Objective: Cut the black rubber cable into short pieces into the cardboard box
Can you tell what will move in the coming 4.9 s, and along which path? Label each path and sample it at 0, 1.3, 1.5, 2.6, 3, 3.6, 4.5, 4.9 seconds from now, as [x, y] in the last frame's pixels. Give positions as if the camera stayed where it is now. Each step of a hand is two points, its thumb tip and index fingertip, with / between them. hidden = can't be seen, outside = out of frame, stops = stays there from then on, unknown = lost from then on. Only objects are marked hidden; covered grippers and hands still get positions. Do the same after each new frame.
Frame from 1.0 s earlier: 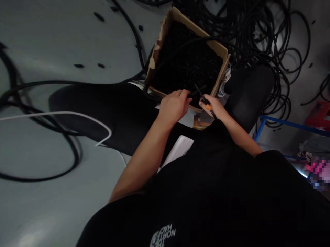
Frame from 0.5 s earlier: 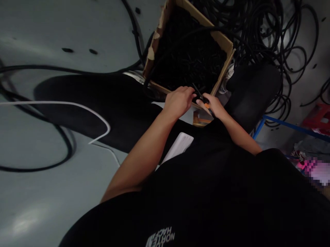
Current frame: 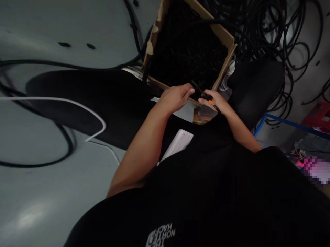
orange and black scissors: [206, 97] [206, 97] [205, 98] [207, 96] [207, 97] [212, 92] [204, 97] [204, 98]
long black rubber cable: [196, 92] [195, 87] [193, 85] [196, 87] [191, 82] [197, 89] [185, 79] [193, 89]
left hand: [192, 91]/[193, 94] [197, 89]/[195, 82] [195, 88]/[193, 82] [197, 90]/[195, 82] [191, 87]/[191, 81] [199, 93]/[201, 89] [187, 84]/[185, 77] [194, 93]/[192, 91]
right hand: [194, 100]/[203, 100] [191, 96]/[198, 98] [191, 95]/[200, 98] [190, 94]/[196, 94] [193, 97]/[203, 98] [198, 88]/[202, 89] [192, 94]/[194, 92] [193, 98]/[201, 98]

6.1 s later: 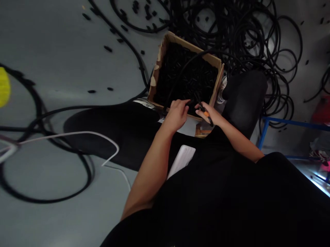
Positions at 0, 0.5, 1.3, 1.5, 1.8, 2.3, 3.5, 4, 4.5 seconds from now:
long black rubber cable: [190, 103] [190, 107] [189, 105] [191, 105] [182, 99] [188, 106] [194, 106] [187, 98] [187, 102]
left hand: [188, 108]/[192, 103] [191, 109]/[189, 106] [193, 107]/[190, 106] [192, 106]/[191, 108] [185, 102]/[183, 99] [192, 109]/[186, 104] [192, 105]/[193, 107] [191, 102]/[188, 96] [191, 105]/[187, 101]
right hand: [194, 112]/[195, 109] [193, 114]/[193, 111] [193, 114]/[197, 112] [193, 115]/[196, 111] [193, 114]/[197, 113] [190, 116]/[193, 112] [188, 116]/[196, 111] [192, 114]/[195, 110] [191, 112]/[197, 112]

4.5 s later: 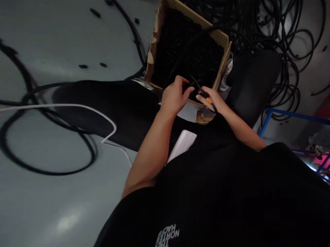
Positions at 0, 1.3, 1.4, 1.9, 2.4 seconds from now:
orange and black scissors: [205, 95] [205, 96] [205, 97] [204, 98] [198, 96]
left hand: [193, 88]/[188, 83] [189, 86]/[189, 90] [188, 85]/[188, 88] [191, 83]/[187, 81] [200, 89]/[194, 89]
right hand: [193, 96]/[199, 97] [198, 99]/[201, 100] [197, 99]/[199, 99] [194, 99]/[194, 92] [190, 97]/[194, 91]

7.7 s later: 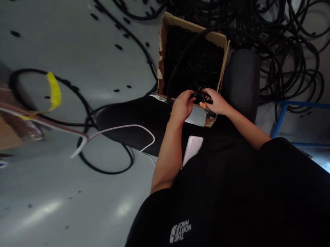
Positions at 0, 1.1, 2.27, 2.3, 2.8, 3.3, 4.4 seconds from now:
long black rubber cable: [194, 95] [190, 102] [193, 99] [193, 99] [194, 81] [195, 84] [193, 87]
pale pink power bank: [192, 150] [192, 150] [192, 150] [192, 150] [192, 150] [192, 150] [183, 149]
left hand: [193, 99]/[196, 94] [188, 98]/[189, 105] [193, 99]/[194, 95] [193, 99]/[195, 94] [199, 75]/[194, 77] [199, 84]/[196, 80] [206, 125]/[206, 125]
right hand: [200, 104]/[198, 92] [204, 110]/[198, 102] [194, 98]/[196, 93] [194, 98]/[196, 93] [191, 101]/[196, 93] [196, 101]/[198, 94] [192, 102]/[196, 95]

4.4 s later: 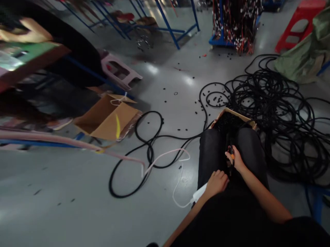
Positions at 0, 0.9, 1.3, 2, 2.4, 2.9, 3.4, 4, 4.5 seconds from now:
orange and black scissors: [232, 154] [235, 153] [240, 154] [237, 153] [235, 148] [239, 148] [241, 148] [240, 150] [242, 155]
long black rubber cable: [228, 143] [232, 144] [237, 145] [235, 142] [233, 136] [237, 137] [240, 137] [238, 138] [236, 144]
pale pink power bank: [202, 192] [215, 186] [214, 181] [208, 190] [212, 186] [205, 173] [205, 176] [209, 188] [210, 190]
left hand: [226, 179]/[226, 179] [213, 190]/[219, 184] [213, 188]/[219, 182] [200, 171]/[201, 172] [203, 193]/[208, 179] [200, 164]/[207, 177] [202, 166]/[205, 176] [203, 195]/[206, 178] [225, 158]/[227, 153]
right hand: [224, 152]/[227, 149] [227, 153]/[231, 151] [232, 153]/[237, 153] [228, 151]/[232, 150] [227, 146]/[230, 144] [231, 145]/[231, 143] [234, 146]/[234, 143] [232, 148]/[232, 145] [231, 153]/[231, 148]

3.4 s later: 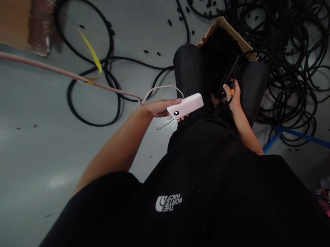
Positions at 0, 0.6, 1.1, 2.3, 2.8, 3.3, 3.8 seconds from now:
orange and black scissors: [231, 86] [229, 89] [230, 94] [228, 96] [228, 96] [225, 88] [220, 88]
long black rubber cable: [234, 71] [231, 73] [226, 79] [216, 76] [222, 89] [210, 69] [214, 79]
pale pink power bank: [185, 106] [190, 118] [189, 115] stops
left hand: [182, 99]/[186, 110] [185, 126]/[187, 113] [211, 93]/[214, 88] [218, 78]/[218, 80] [221, 90]/[222, 91] [214, 71]/[210, 74] [216, 82]/[214, 82]
right hand: [224, 80]/[224, 79] [221, 83]/[221, 81] [219, 89]/[220, 85] [221, 94]/[219, 89] [220, 95]/[223, 91] [215, 89]/[215, 85] [208, 87]/[211, 84]

